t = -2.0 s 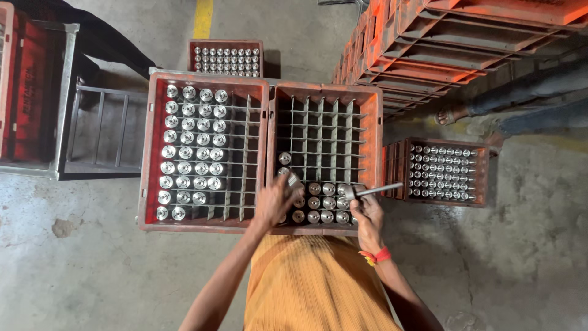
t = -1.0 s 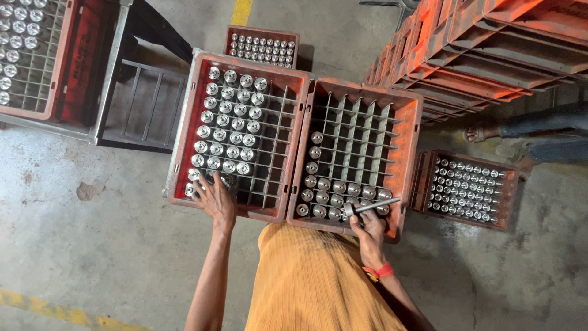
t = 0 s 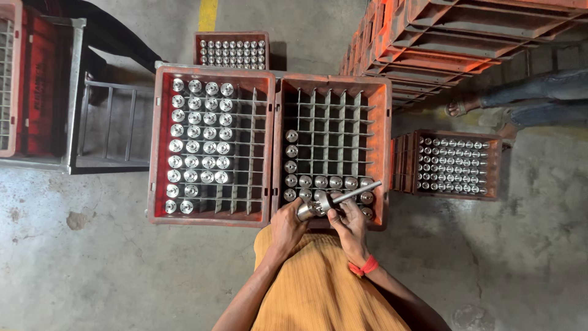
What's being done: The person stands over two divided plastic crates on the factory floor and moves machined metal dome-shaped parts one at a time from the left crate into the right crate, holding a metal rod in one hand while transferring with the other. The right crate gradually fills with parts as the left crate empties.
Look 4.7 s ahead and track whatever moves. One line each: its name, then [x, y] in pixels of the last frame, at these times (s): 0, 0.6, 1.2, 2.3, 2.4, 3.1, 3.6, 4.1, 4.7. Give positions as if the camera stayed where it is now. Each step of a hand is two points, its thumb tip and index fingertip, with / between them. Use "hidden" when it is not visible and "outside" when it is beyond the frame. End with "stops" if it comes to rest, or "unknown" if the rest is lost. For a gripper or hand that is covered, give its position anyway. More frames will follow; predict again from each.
metal rod gauge with round head: [344, 197] [347, 200] [361, 187] [356, 198] [352, 198] [338, 203] [375, 186] [364, 199] [354, 197]
domed metal part: [306, 211] [312, 214] [309, 206] [290, 123] stops
domed metal part: [221, 177] [221, 177] [221, 177] [226, 177] [225, 179] [307, 220] [304, 180] [293, 109] [292, 107]
left hand: [310, 219]/[304, 206] [319, 223]/[311, 214] [323, 215]/[310, 199] [237, 179]/[224, 167] [233, 185]/[220, 173] [312, 228]/[309, 216] [314, 187]/[302, 166] [293, 132]/[299, 112] [224, 176]/[213, 165]
right hand: [329, 211]/[332, 196] [330, 215]/[333, 198] [348, 197]/[347, 191] [344, 209]/[343, 202] [341, 212]/[341, 203] [321, 222]/[323, 205] [359, 192]/[359, 185] [349, 209]/[351, 200] [341, 209]/[342, 200]

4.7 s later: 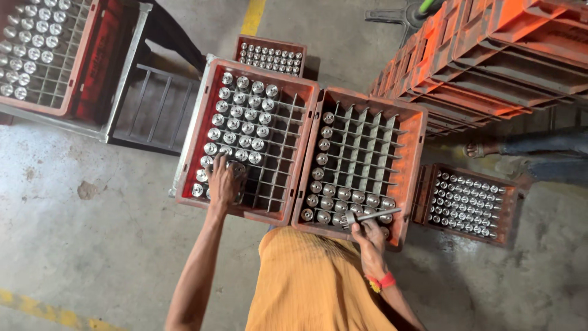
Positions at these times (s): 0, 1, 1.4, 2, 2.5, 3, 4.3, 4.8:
metal rod gauge with round head: [367, 216] [360, 219] [418, 213] [384, 226] [365, 221] [359, 208] [380, 224] [365, 223]
domed metal part: [236, 170] [334, 229] [328, 122] [331, 105] stops
domed metal part: [254, 157] [254, 157] [254, 157] [254, 157] [243, 166] [323, 225] [330, 176] [330, 176]
domed metal part: [241, 154] [241, 154] [241, 154] [241, 154] [241, 154] [241, 154] [240, 157] [230, 169]
left hand: [246, 172]/[237, 160] [332, 244]/[333, 226] [325, 135]/[322, 109] [259, 175]/[256, 164] [251, 176]/[237, 162] [326, 235]/[323, 224] [241, 176]/[237, 156] [241, 178]/[226, 163]
right hand: [353, 225]/[355, 217] [346, 237]/[347, 219] [397, 221]/[403, 210] [368, 234]/[372, 223] [351, 232]/[353, 221] [343, 223]/[345, 208] [364, 231]/[367, 221] [349, 232]/[353, 222]

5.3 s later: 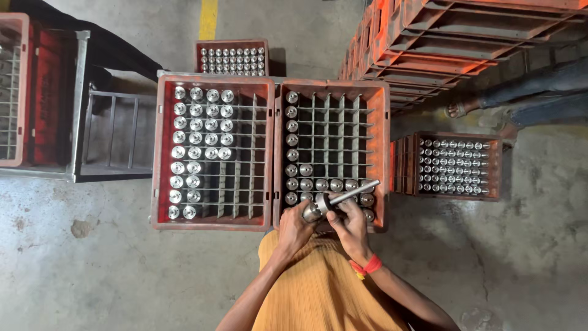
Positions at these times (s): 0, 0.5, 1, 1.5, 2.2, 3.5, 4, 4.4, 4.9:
metal rod gauge with round head: [342, 197] [372, 195] [378, 207] [363, 206] [338, 190] [371, 204] [356, 201] [359, 199] [358, 205]
domed metal part: [311, 212] [315, 202] [307, 155] stops
domed metal part: [224, 154] [224, 154] [224, 154] [224, 156] [307, 208] [306, 141] stops
domed metal part: [210, 154] [210, 154] [210, 154] [210, 154] [210, 154] [210, 154] [210, 159] [259, 170] [257, 172]
left hand: [316, 220]/[312, 209] [323, 211]/[313, 193] [287, 171]/[287, 161] [238, 162]/[226, 150] [312, 215]/[306, 204] [223, 160]/[207, 147] [220, 161]/[209, 147] [255, 165]/[241, 161] [258, 176]/[252, 167]
right hand: [328, 213]/[330, 196] [358, 204]/[359, 192] [361, 214]/[362, 211] [349, 217]/[351, 210] [324, 204]/[325, 192] [355, 213]/[356, 205] [342, 213]/[343, 204] [347, 211]/[346, 204] [347, 217]/[346, 207]

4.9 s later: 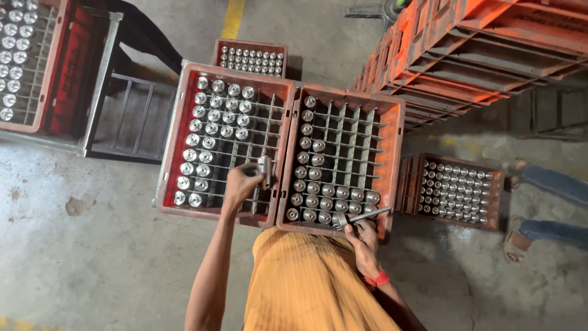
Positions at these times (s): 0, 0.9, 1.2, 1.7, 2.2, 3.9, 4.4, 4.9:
metal rod gauge with round head: [358, 217] [350, 208] [353, 215] [402, 201] [377, 215] hidden hidden hidden
domed metal part: [264, 171] [319, 220] [328, 220] [319, 137] stops
left hand: [264, 175]/[259, 166] [326, 234]/[323, 222] [330, 236]/[328, 221] [318, 148]/[315, 125] [268, 189]/[267, 181] [262, 174]/[247, 167] unknown
right hand: [346, 227]/[347, 217] [336, 223]/[337, 206] [339, 230]/[340, 214] [385, 205]/[386, 197] [382, 224]/[371, 210] [350, 187]/[350, 186] [349, 170]/[349, 171] [353, 177]/[352, 180]

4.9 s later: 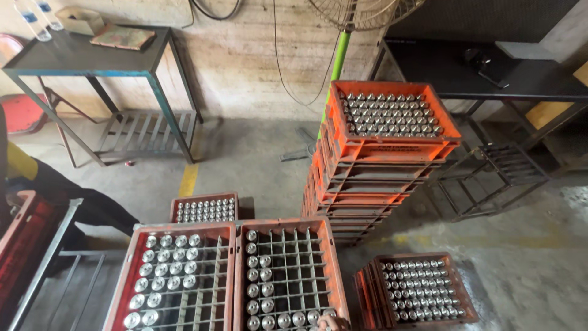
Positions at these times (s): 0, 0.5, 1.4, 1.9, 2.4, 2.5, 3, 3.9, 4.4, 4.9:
metal rod gauge with round head: hidden [357, 326] outside [328, 326] outside outside outside outside [357, 323] outside
domed metal part: [189, 281] [189, 281] [170, 305] outside outside outside outside [264, 249] stops
domed metal part: [190, 268] [190, 268] [190, 268] [190, 268] [190, 268] [190, 268] [190, 268] [190, 268] [187, 269] [245, 302]
left hand: [217, 315]/[204, 312] [202, 326]/[192, 322] [191, 302]/[178, 293] outside outside outside outside [245, 273]/[247, 263] [197, 266]/[186, 261] [261, 313]/[256, 312]
right hand: [314, 299]/[315, 303] [353, 307]/[341, 311] outside/[341, 328] outside/[306, 317] outside outside [343, 320]/outside [364, 310]/[351, 316] [361, 304]/[350, 311] [333, 309]/[327, 323]

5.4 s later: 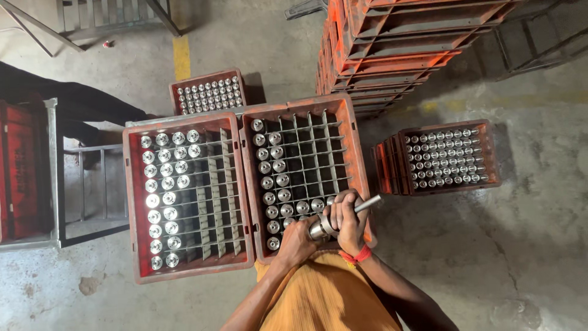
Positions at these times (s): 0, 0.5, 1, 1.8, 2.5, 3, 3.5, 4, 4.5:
metal rod gauge with round head: [347, 214] [389, 198] [371, 207] [377, 212] [352, 213] [351, 211] [374, 209] [377, 217] [369, 219]
domed metal part: [317, 230] [291, 196] [272, 124] stops
domed metal part: [183, 181] [183, 181] [183, 181] [180, 188] [320, 236] [318, 235] [300, 193] stops
domed metal part: [181, 166] [181, 166] [181, 166] [181, 166] [181, 166] [181, 166] [181, 166] [181, 169] [196, 193]
left hand: [324, 241]/[322, 224] [303, 200]/[288, 185] [262, 148]/[260, 133] [194, 185]/[172, 181] [331, 246]/[323, 232] [331, 247]/[325, 230] [295, 216]/[300, 200] [192, 161]/[172, 155] [225, 185]/[213, 185]
right hand: [350, 193]/[338, 202] [396, 181]/[380, 186] [377, 189]/[364, 194] [379, 194]/[369, 201] [356, 191]/[344, 200] [356, 190]/[345, 201] [380, 190]/[367, 196] [382, 198]/[370, 205] [370, 200]/[360, 208]

